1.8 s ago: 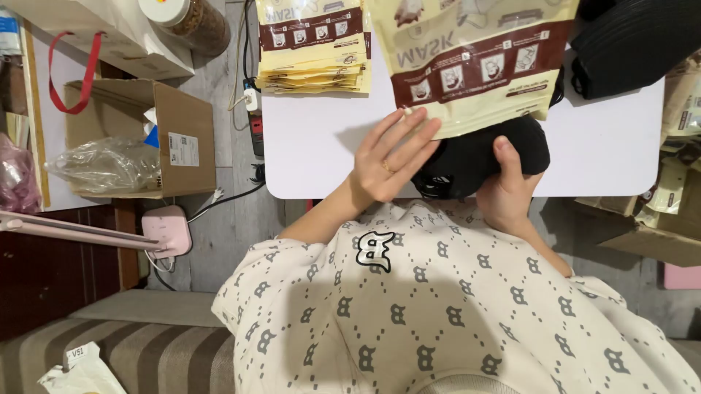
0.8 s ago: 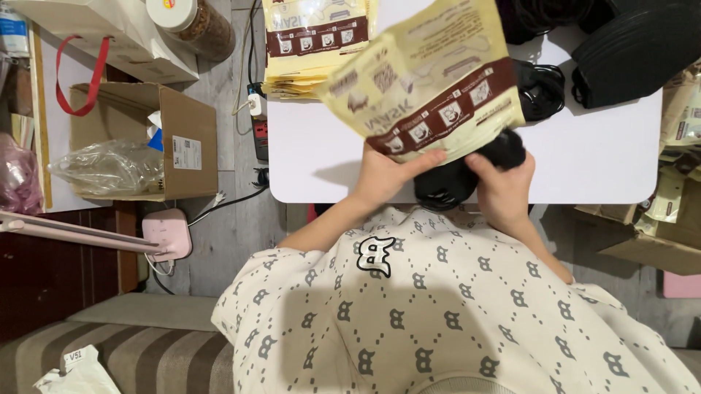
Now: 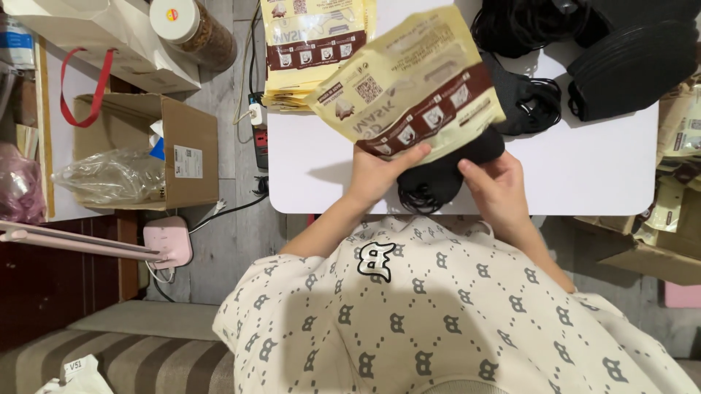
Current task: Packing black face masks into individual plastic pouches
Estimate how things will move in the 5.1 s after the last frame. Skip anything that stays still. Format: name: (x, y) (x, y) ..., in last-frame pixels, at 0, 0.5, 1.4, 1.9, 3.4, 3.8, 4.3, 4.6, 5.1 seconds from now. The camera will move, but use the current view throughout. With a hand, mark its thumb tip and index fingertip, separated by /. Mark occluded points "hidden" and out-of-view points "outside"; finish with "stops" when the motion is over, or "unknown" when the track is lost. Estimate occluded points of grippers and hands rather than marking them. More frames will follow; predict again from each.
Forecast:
yellow plastic mask pouch: (407, 90) (423, 109) (442, 134) (452, 179) (451, 187) (448, 196) (447, 203) (449, 202) (456, 199)
bundle of black face masks: (447, 170) (437, 162) (442, 142) (433, 178) (464, 190) (462, 189) (467, 193) (471, 198) (473, 194)
left hand: (435, 149)/(406, 119) (439, 166)/(417, 135) (460, 200)/(447, 168) (424, 194)/(428, 153) (473, 189)/(491, 180) (464, 216)/(481, 211) (479, 225)/(496, 216) (485, 203)/(487, 192) (483, 206)/(454, 204)
right hand: (460, 167)/(468, 151) (459, 151)/(466, 140) (446, 166)/(457, 155) (490, 168)/(500, 154) (487, 176)/(475, 137) (491, 194)/(481, 167) (510, 169)/(481, 165) (509, 168)/(481, 169) (518, 169)/(481, 166)

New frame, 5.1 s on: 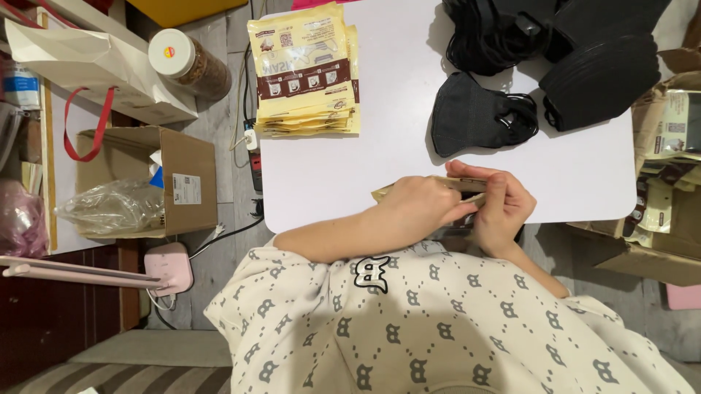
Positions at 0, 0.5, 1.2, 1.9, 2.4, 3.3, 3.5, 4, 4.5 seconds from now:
yellow plastic mask pouch: (444, 204) (441, 200) (426, 205) (420, 202) (424, 203) (426, 207) (426, 208) (427, 214) (419, 211)
bundle of black face masks: (460, 197) (443, 206) (423, 218) (419, 215) (422, 218) (424, 220) stops
left hand: (470, 209)/(444, 209) (446, 194)/(434, 197) (425, 176)/(414, 159) (384, 179)/(391, 169) (413, 174)/(420, 170) (412, 178)/(419, 175) (410, 180)/(418, 176) (412, 191)/(419, 188) (403, 193)/(411, 181)
right hand: (499, 170)/(465, 169) (503, 174)/(469, 168) (457, 180)/(459, 164) (464, 171)/(461, 167) (459, 179)/(453, 170) (448, 180)/(440, 173) (454, 180)/(447, 177) (448, 189)/(437, 187) (441, 183)/(427, 184)

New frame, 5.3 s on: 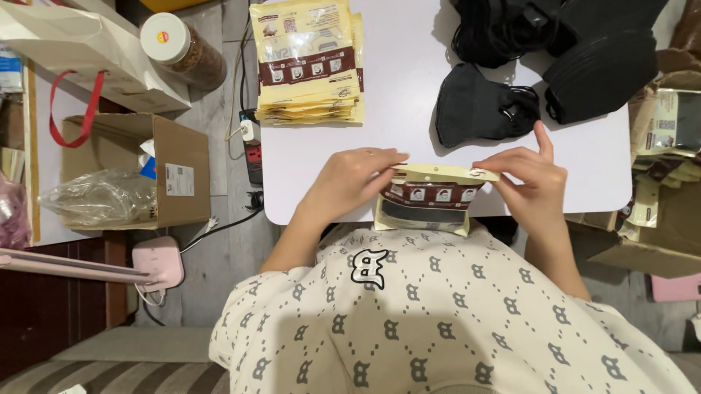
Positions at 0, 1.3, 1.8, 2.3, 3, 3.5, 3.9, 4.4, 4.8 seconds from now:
yellow plastic mask pouch: (427, 199) hidden (659, 202) (627, 206) (646, 213) stops
bundle of black face masks: (424, 212) hidden (642, 198) (626, 206) hidden hidden hidden hidden hidden
small stack of black face masks: (482, 106) (482, 106) (482, 106) (482, 106) (481, 114) (477, 124) (475, 124) (483, 127) (483, 127)
left hand: (394, 171)/(403, 161) (349, 152)/(348, 147) (357, 145)/(359, 139) (365, 151)/(368, 140) (403, 157)/(400, 137) (402, 164)/(405, 145) (396, 162)/(411, 148) stops

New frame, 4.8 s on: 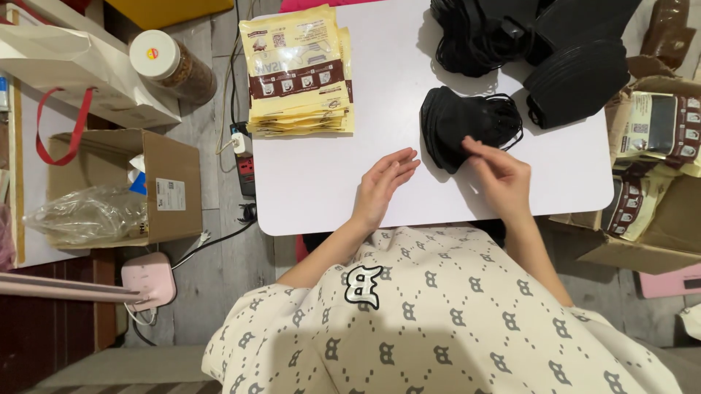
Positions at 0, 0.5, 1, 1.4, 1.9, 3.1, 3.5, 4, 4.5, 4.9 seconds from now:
black face mask: (464, 128) (384, 160) (384, 162) (389, 165) (397, 158) (380, 146) (385, 150) (392, 158) (392, 163) (397, 160)
black face mask: hidden hidden (468, 134) (468, 134) (481, 143) (401, 159) (402, 160) (394, 166) (391, 165) (397, 161)
left hand: (395, 163)/(409, 150) (370, 169)/(377, 165) (372, 159)/(380, 155) (363, 164)/(378, 161) (374, 159)/(392, 152) (384, 161)/(395, 169) (378, 164)/(392, 171) (375, 166)/(388, 171) (371, 164)/(383, 153) (375, 167)/(377, 153)
right hand: (474, 157)/(471, 145) (401, 202)/(392, 192) (430, 166)/(441, 127) (452, 174)/(460, 137) (469, 172)/(474, 142) (407, 204)/(394, 180) (402, 207)/(387, 185) (412, 211)/(406, 188) (448, 171)/(462, 141) (464, 162)/(463, 142)

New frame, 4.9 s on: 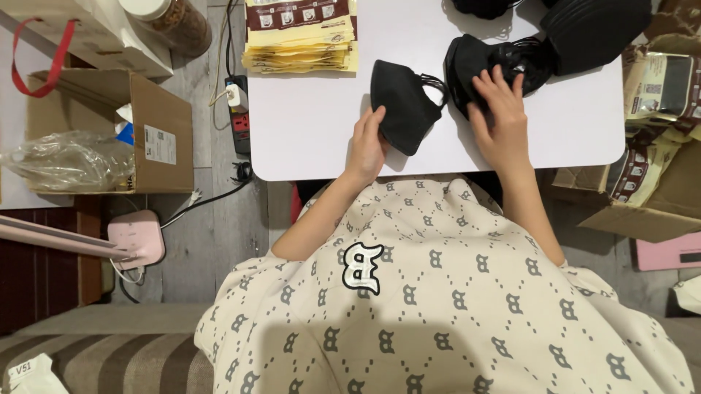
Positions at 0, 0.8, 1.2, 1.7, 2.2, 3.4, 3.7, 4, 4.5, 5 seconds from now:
black face mask: (484, 72) (412, 99) (409, 102) (406, 101) (408, 106) (408, 104) hidden hidden hidden hidden
black face mask: hidden (479, 73) (479, 73) (479, 73) (486, 65) (474, 67) (422, 93) (414, 96) (414, 94) (401, 99)
left hand: (380, 109)/(381, 101) (376, 115)/(395, 108) (377, 120)/(401, 116) (387, 105)/(403, 100) (385, 105)/(398, 100) (371, 114)/(388, 106) (384, 111)/(399, 101) (378, 118)/(395, 108) (385, 112)/(395, 106) (381, 101)/(387, 89)
right hand: (473, 104)/(474, 80) (401, 145)/(393, 125) (402, 147)/(390, 128) (429, 138)/(431, 109) (465, 110)/(473, 86) (466, 116)/(461, 97) (417, 134)/(403, 128) (405, 146)/(396, 131) (398, 161)/(393, 131) (468, 108)/(484, 76)

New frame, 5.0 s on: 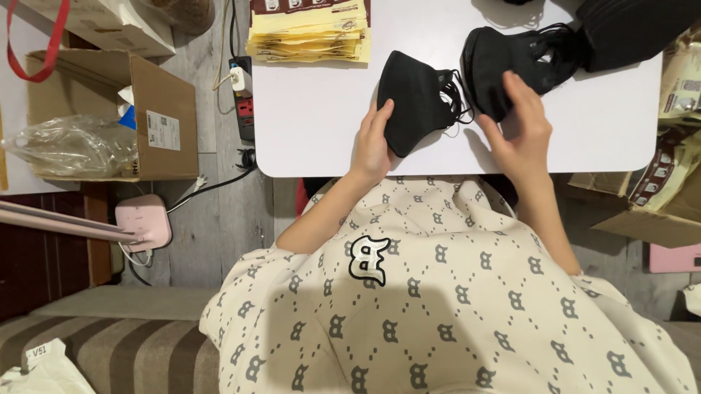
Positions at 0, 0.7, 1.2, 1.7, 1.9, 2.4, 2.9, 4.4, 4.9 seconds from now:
black face mask: (504, 69) (504, 69) (511, 67) (513, 68) (511, 69) (432, 98) (431, 98) (418, 109) (410, 107)
black face mask: hidden hidden hidden hidden hidden (506, 75) (506, 75) (506, 71) (529, 74)
left hand: (390, 102)/(397, 86) (392, 102)/(402, 89) (392, 103)/(404, 90) (392, 104)/(403, 90) (390, 104)/(398, 87) (391, 117)/(406, 108) (399, 117)/(418, 103) (397, 100)/(402, 93) (373, 112)/(384, 104)
right hand: (484, 112)/(505, 79) (498, 106)/(499, 84) (518, 100)/(512, 96) (522, 100)/(522, 95) (504, 104)/(505, 94) (415, 153)/(410, 135) (417, 166)/(405, 137) (506, 105)/(501, 97) (542, 105)/(551, 85)

